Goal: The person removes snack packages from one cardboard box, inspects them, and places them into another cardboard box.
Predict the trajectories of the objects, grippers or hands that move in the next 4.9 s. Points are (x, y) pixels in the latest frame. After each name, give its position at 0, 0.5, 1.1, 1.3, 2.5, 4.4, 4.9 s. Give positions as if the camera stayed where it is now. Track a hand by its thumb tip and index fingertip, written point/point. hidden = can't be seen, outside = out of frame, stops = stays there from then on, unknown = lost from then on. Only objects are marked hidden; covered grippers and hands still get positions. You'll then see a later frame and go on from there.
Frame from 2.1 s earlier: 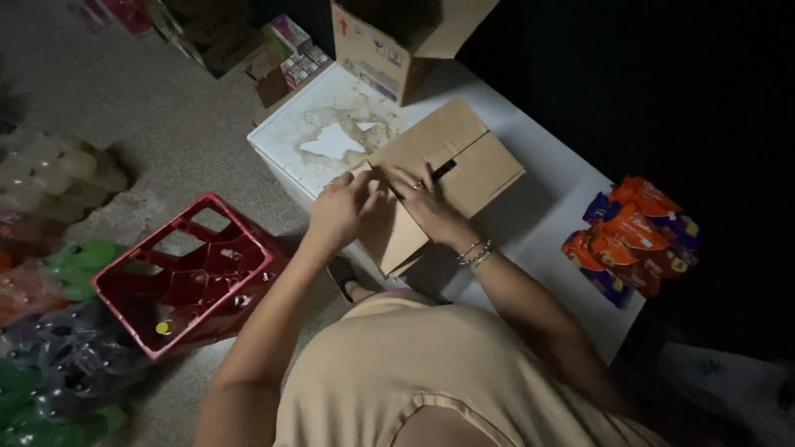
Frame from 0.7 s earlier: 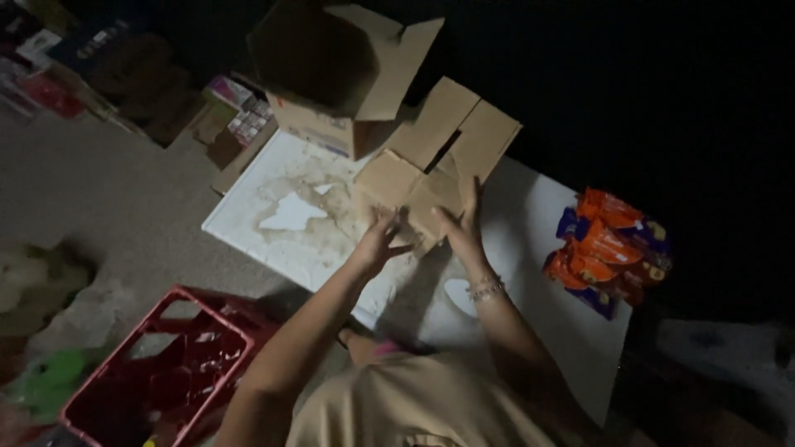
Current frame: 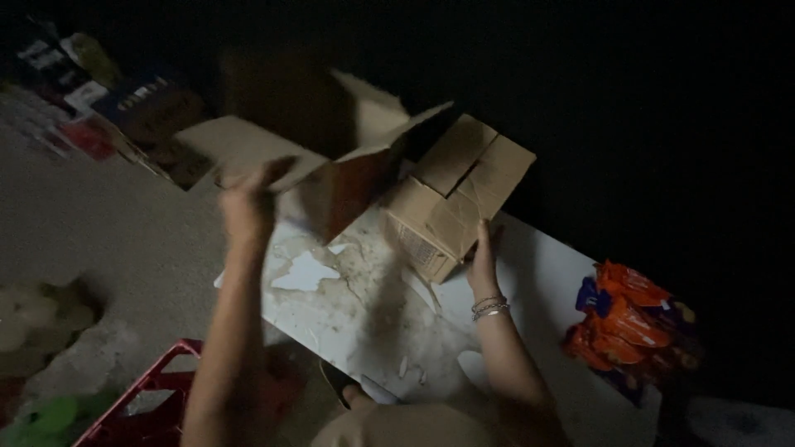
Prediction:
closed cardboard box with folded flaps: (457, 196) (384, 154) (373, 156) stops
open cardboard box: (317, 143) (45, 280) (371, 323) (412, 335) (418, 358) (393, 319) (382, 328)
left hand: (264, 181)/(289, 158) (53, 322)/(42, 300) (279, 410)/(294, 361) (300, 397)/(336, 374) outside (315, 382)/(281, 354) (198, 375)/(211, 349)
right hand: (483, 218)/(496, 223) (397, 169)/(379, 209) (457, 242)/(458, 225) (504, 330)/(510, 288) (512, 353)/(510, 356) (514, 358)/(530, 315) (626, 353)/(643, 322)

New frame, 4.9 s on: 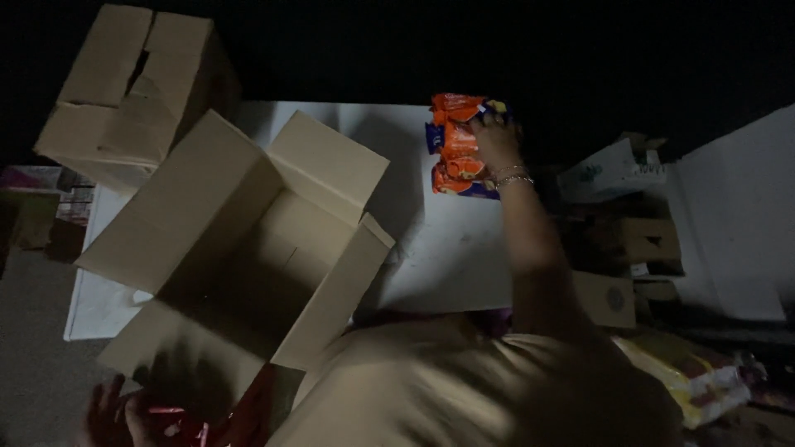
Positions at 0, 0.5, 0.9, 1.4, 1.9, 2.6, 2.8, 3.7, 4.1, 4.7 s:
open cardboard box: (248, 255) (248, 255) (248, 255) (248, 255) (248, 255) (248, 255) (248, 255) (257, 273) (254, 270) (243, 272)
orange and brown snack package: (475, 139) (314, 247) (243, 297) (253, 293) (243, 300) (249, 306) (251, 308) (261, 241) (298, 231) (303, 232)
left hand: (97, 418)/(99, 389) (239, 332)/(193, 290) (154, 351)/(177, 313) (170, 348)/(203, 319) (158, 356)/(190, 316) (152, 360)/(186, 364) (147, 363)/(176, 363) (292, 334)/(270, 323) (299, 344)/(291, 331) (280, 354)/(279, 323)
right hand: (471, 156)/(471, 123) (316, 271)/(299, 230) (269, 275)/(265, 231) (286, 236)/(280, 244) (281, 255)/(280, 251) (309, 251)/(312, 255) (312, 249)/(314, 250) (281, 267)/(271, 231) (290, 236)/(300, 229) (281, 229)/(279, 199)

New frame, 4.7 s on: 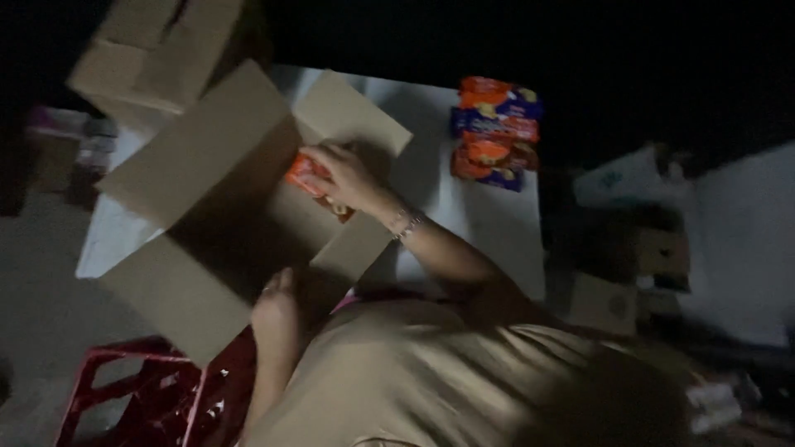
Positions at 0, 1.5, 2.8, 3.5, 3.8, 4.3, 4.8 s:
open cardboard box: (258, 217) (239, 242) stops
orange and brown snack package: (320, 184) hidden (271, 220) stops
orange and brown snack package: (499, 153) (267, 225) (300, 277) (285, 294) (274, 297) (253, 285) (279, 288)
left hand: (286, 301)/(288, 271) (247, 264)/(194, 227) (243, 292)/(246, 286) (228, 324)/(227, 316) (212, 322)/(207, 339) (204, 321)/(204, 337) (237, 307)/(226, 298)
right hand: (300, 177)/(300, 147) (247, 263)/(253, 188) (270, 236)/(277, 249) (261, 272)/(274, 281) (262, 277)/(283, 279) (239, 274)/(248, 276) (227, 273)/(235, 274)

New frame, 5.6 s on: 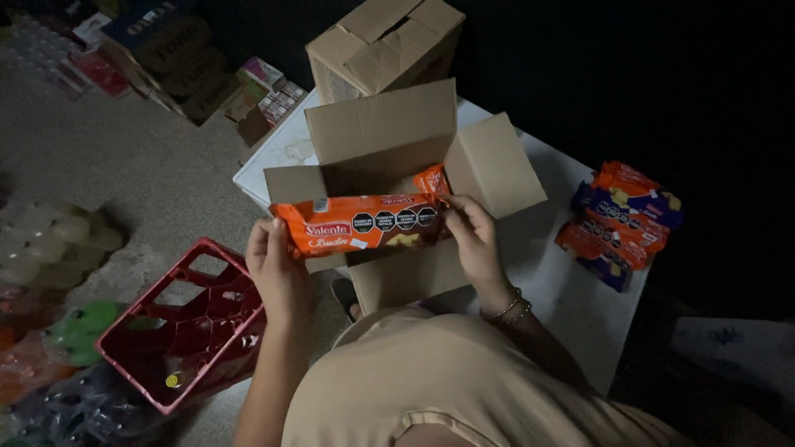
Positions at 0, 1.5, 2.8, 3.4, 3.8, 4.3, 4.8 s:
orange and brown snack package: (363, 225) (362, 256) (372, 258) (402, 198) (414, 215) (413, 203) (413, 203)
left hand: (278, 218)/(286, 238) (345, 223)/(346, 235) (319, 204)/(337, 208) (418, 196)/(387, 185) (419, 208)/(420, 204) (421, 196)/(402, 201) (390, 251)/(392, 240)
right hand: (444, 207)/(436, 202) (388, 234)/(382, 230) (396, 194)/(386, 208) (449, 185)/(457, 187) (445, 203)/(455, 209) (530, 215)/(543, 197) (562, 265)/(599, 239)

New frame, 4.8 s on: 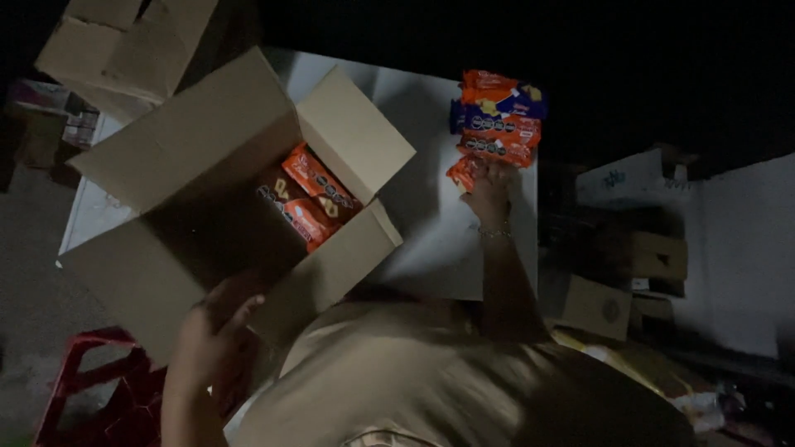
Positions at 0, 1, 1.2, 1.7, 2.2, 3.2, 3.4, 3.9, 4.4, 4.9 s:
orange and blue snack package: (475, 176) (460, 171) (463, 142) (296, 304) (301, 315) (260, 298) (264, 303) (241, 303) (204, 269) (225, 295)
left hand: (259, 299)/(261, 280) (243, 349)/(256, 332) (254, 343)/(262, 318) (167, 359)/(188, 318) (223, 345)/(207, 324) (198, 327)/(203, 324) (185, 312)/(192, 308) (149, 332)/(150, 338) (190, 321)/(205, 359) (187, 390)/(180, 439)
right hand: (459, 198)/(482, 158) (446, 172)/(454, 171) (432, 174)/(492, 134) (295, 322)/(294, 315) (269, 353)/(251, 332) (242, 273)/(243, 271) (240, 276)/(241, 271) (220, 305)/(212, 294) (183, 390)/(180, 382) (295, 222)/(265, 194)

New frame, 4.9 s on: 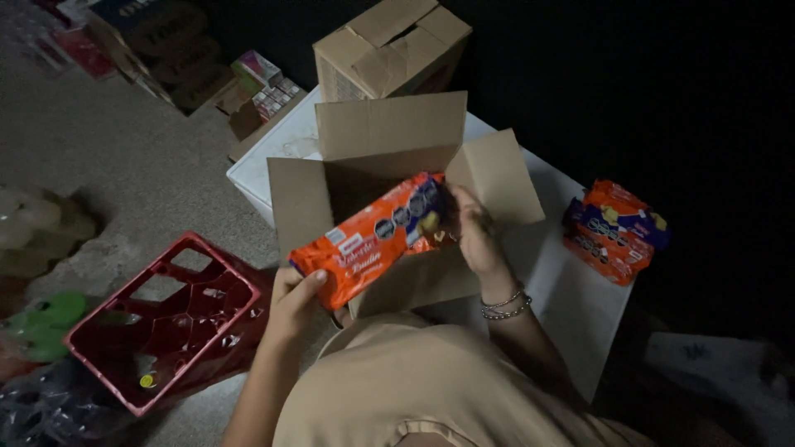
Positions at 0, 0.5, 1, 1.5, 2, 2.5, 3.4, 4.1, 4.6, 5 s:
orange and blue snack package: (373, 240) (371, 252) (375, 258) (372, 260) (397, 244) (412, 222) (382, 188) (386, 221) (426, 204) (426, 204)
left hand: (347, 279)/(320, 313) (320, 271)/(321, 271) (306, 269)/(320, 265) (299, 253)/(312, 252) (303, 221)/(318, 248) (316, 190)/(317, 230) (390, 198)/(368, 176) (390, 246)/(375, 221) (406, 226)/(395, 201) (339, 228)/(342, 220)
right hand: (471, 205)/(442, 183) (443, 223)/(434, 209) (449, 208)/(452, 231) (431, 225)/(430, 238) (485, 217)/(469, 236) (509, 200)/(488, 224) (444, 205)/(449, 205) (435, 223)/(444, 222) (523, 216)/(525, 206) (626, 222)/(656, 192)

